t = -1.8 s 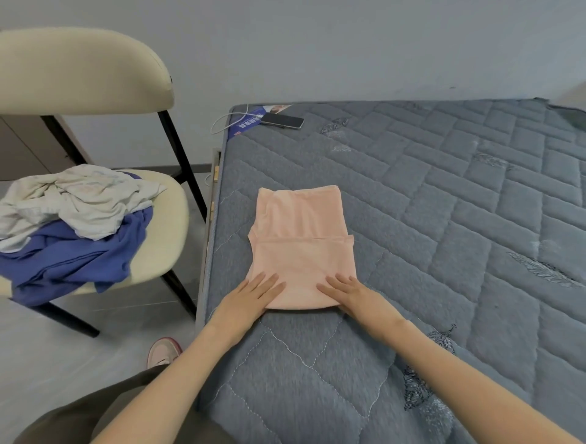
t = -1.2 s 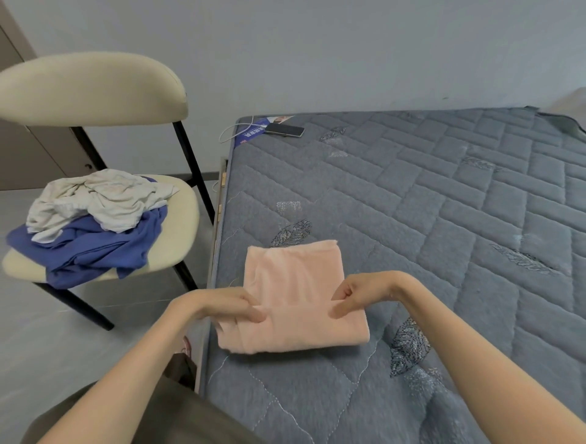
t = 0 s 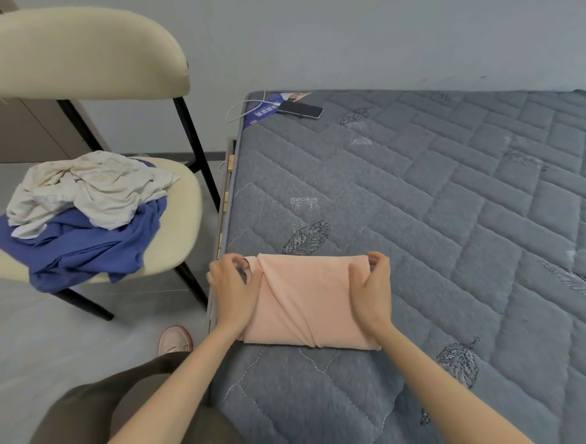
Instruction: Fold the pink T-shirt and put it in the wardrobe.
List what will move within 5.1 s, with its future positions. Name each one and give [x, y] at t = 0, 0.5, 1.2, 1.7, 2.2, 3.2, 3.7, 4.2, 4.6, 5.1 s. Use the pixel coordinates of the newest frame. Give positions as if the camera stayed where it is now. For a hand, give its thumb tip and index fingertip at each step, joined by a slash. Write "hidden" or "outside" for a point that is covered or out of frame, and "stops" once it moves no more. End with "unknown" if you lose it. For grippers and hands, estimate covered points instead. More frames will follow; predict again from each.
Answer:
left hand: [256, 267]/[243, 260] [257, 315]/[248, 324] [246, 325]/[245, 339] [252, 346]/[245, 346] [256, 277]/[256, 288] [254, 261]/[256, 273] [246, 266]/[249, 262] [297, 292]/[286, 263] [266, 292]/[247, 269] [266, 282]/[252, 286]
right hand: [358, 264]/[368, 255] [364, 293]/[367, 304] [367, 290]/[370, 302] [372, 290]/[375, 302] [359, 271]/[366, 279] [366, 265]/[367, 276] [365, 273]/[362, 258] [325, 291]/[324, 273] [349, 287]/[367, 262] [354, 280]/[368, 258]

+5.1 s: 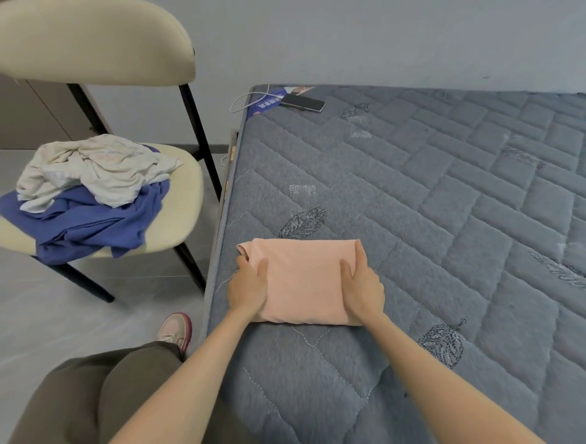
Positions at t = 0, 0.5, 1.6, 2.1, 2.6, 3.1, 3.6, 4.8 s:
pink T-shirt: [305, 281] [271, 264] outside hidden hidden hidden hidden hidden
left hand: [261, 259]/[248, 264] [213, 236]/[202, 234] outside unknown
right hand: [346, 259]/[361, 240] [323, 229]/[336, 205] outside unknown

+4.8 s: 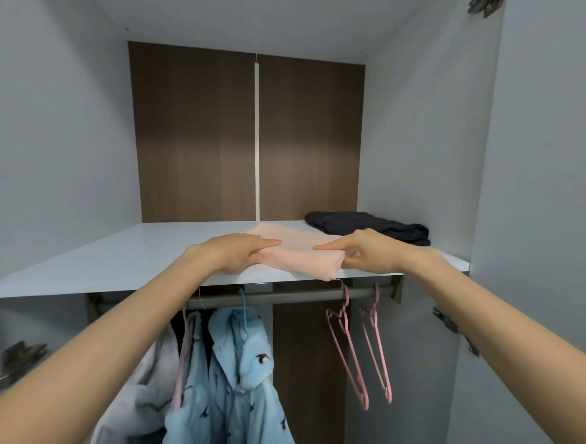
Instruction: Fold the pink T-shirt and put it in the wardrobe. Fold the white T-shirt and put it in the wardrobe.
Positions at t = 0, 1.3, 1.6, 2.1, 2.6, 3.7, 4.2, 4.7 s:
pink T-shirt: [299, 252] [288, 227] [293, 225] [308, 238] [308, 238] hidden hidden hidden
left hand: [264, 254]/[281, 240] [261, 231]/[261, 228] [260, 217]/[267, 208] [294, 260]/[300, 242] outside/[395, 394] unknown
right hand: [332, 263]/[313, 249] [307, 238]/[293, 226] [320, 237]/[310, 225] [380, 298]/[362, 282] outside unknown

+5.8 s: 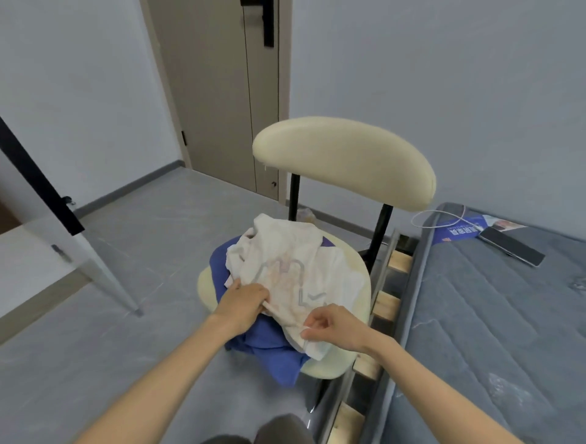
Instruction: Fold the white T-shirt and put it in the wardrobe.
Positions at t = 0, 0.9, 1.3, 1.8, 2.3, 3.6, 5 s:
white printed T-shirt: [291, 276] [329, 203] outside outside outside outside outside
left hand: [261, 298]/[264, 303] [310, 131]/[322, 126] outside outside outside/[512, 437] outside [524, 436]/[542, 390]
right hand: [300, 335]/[304, 333] [420, 151]/[401, 124] unknown

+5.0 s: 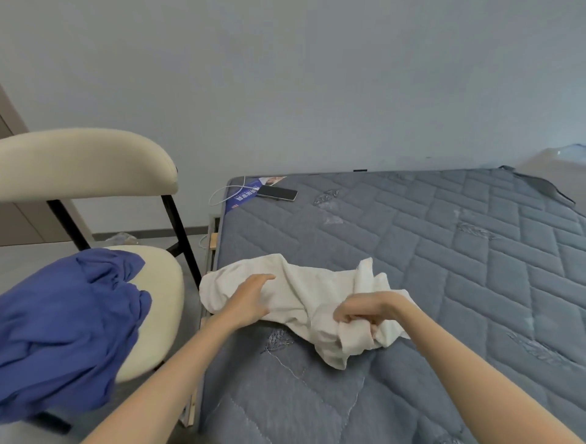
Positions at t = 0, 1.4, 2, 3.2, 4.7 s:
white printed T-shirt: [309, 302] [310, 313] [294, 318] [295, 305] [215, 257]
left hand: [268, 307]/[272, 273] [236, 256]/[244, 256] [256, 325]/[276, 284] [208, 262]/[220, 246] outside/[10, 65]
right hand: [344, 322]/[351, 326] [331, 289]/[334, 256] [330, 269]/[326, 274] [360, 226]/[349, 226] [318, 74]/[348, 72]

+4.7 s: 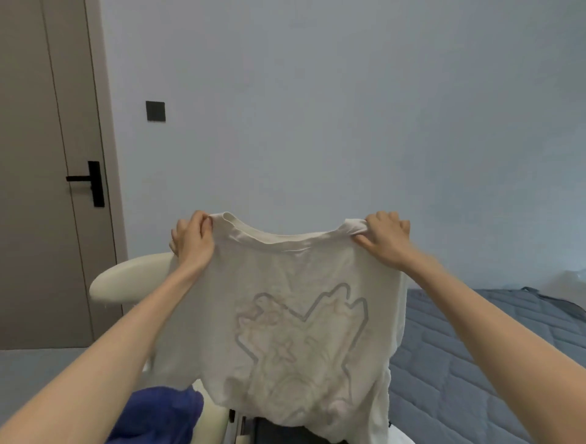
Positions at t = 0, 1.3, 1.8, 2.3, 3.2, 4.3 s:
white printed T-shirt: [291, 334] [362, 295] [353, 364] [347, 358] [341, 395] [339, 389]
left hand: [203, 219]/[207, 227] [299, 170]/[291, 176] [293, 283]/[292, 285] [298, 277]/[296, 282] [346, 373]/[343, 357] [390, 382]/[385, 366]
right hand: [352, 230]/[368, 227] [416, 191]/[439, 181] [410, 285]/[408, 288] [400, 292]/[390, 291] [416, 368]/[415, 364] [463, 353]/[466, 356]

